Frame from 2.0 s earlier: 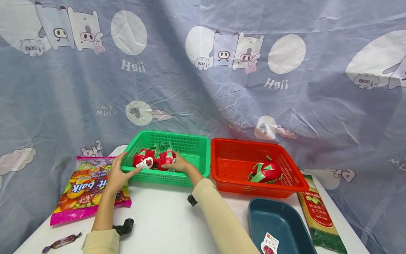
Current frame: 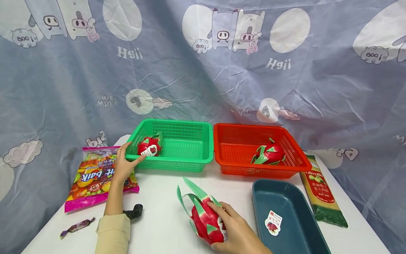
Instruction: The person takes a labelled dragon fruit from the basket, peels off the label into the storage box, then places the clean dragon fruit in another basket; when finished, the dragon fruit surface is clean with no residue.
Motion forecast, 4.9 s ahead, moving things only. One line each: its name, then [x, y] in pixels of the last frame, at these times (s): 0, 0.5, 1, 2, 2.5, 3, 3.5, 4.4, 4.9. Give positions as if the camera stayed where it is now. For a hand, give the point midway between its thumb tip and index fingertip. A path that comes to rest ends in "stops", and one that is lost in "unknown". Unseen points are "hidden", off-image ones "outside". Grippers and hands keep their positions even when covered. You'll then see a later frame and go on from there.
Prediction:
red dragon fruit: [207, 219] [202, 217] [204, 216] [203, 217] [203, 214] [203, 207] stops
white fruit label sticker: [222, 226] [214, 221] [216, 219] [215, 218] [213, 213] [212, 206] [213, 207] stops
left hand: [141, 148] [140, 148] [131, 139] [202, 210] [201, 208] [201, 202] [203, 206] stops
right hand: [212, 224] [208, 222] [210, 217] [213, 217] [217, 213] [220, 209] [217, 207] stops

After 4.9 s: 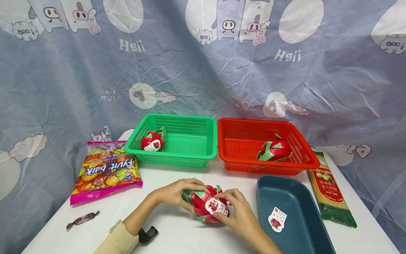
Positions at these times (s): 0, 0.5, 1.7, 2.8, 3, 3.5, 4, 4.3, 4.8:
white fruit label sticker: [216, 207] [217, 208] [214, 202] [217, 197] [218, 197] [221, 195] [224, 202] [225, 202] [227, 197]
right hand: [219, 207] [218, 212] [218, 207] [224, 202] [226, 202] [227, 200] [223, 200] [225, 197] [230, 194]

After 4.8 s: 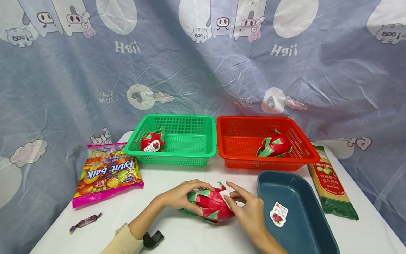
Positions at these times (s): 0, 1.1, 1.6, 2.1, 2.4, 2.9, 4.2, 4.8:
white fruit label sticker: [227, 194] [235, 194] [240, 194] [244, 195] [256, 189] [282, 194] [295, 192] [290, 193]
right hand: [230, 191] [245, 185] [250, 184] [254, 185] [267, 183] [290, 188] [301, 188] [297, 189]

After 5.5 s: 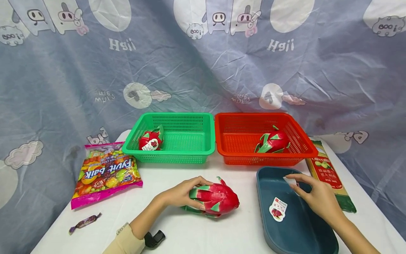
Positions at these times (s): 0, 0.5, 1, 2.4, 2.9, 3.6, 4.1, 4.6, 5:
red dragon fruit: [216, 198] [216, 198] [216, 198] [216, 197] [216, 197] [216, 197] [216, 197] [216, 200] [232, 147]
white fruit label sticker: [290, 182] [282, 185] [282, 188] [280, 194] stops
right hand: [293, 182] [286, 186] [285, 189] [280, 193] [280, 194] [312, 141] [313, 143] stops

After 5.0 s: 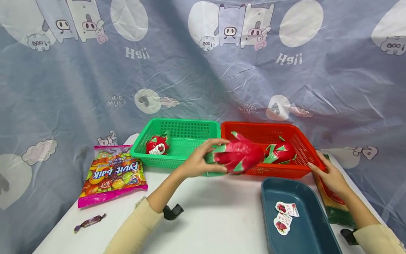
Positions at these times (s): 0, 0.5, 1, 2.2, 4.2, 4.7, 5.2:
red dragon fruit: [239, 155] [254, 125] [254, 136] [251, 146] [254, 142] stops
left hand: [233, 156] [256, 123] [260, 134] [257, 142] [172, 135] [146, 144] [146, 145]
right hand: [321, 159] [320, 158] [318, 159] [318, 159] [308, 156] [223, 114] [184, 108]

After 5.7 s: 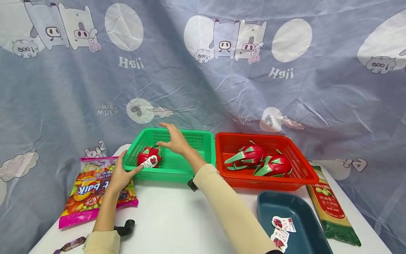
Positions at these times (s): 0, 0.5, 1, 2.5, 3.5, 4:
red dragon fruit: [149, 157] [149, 157] [148, 157] [159, 153] [215, 217] [206, 239]
right hand: [162, 133] [150, 145] [152, 154] [167, 152] [222, 212] [213, 238]

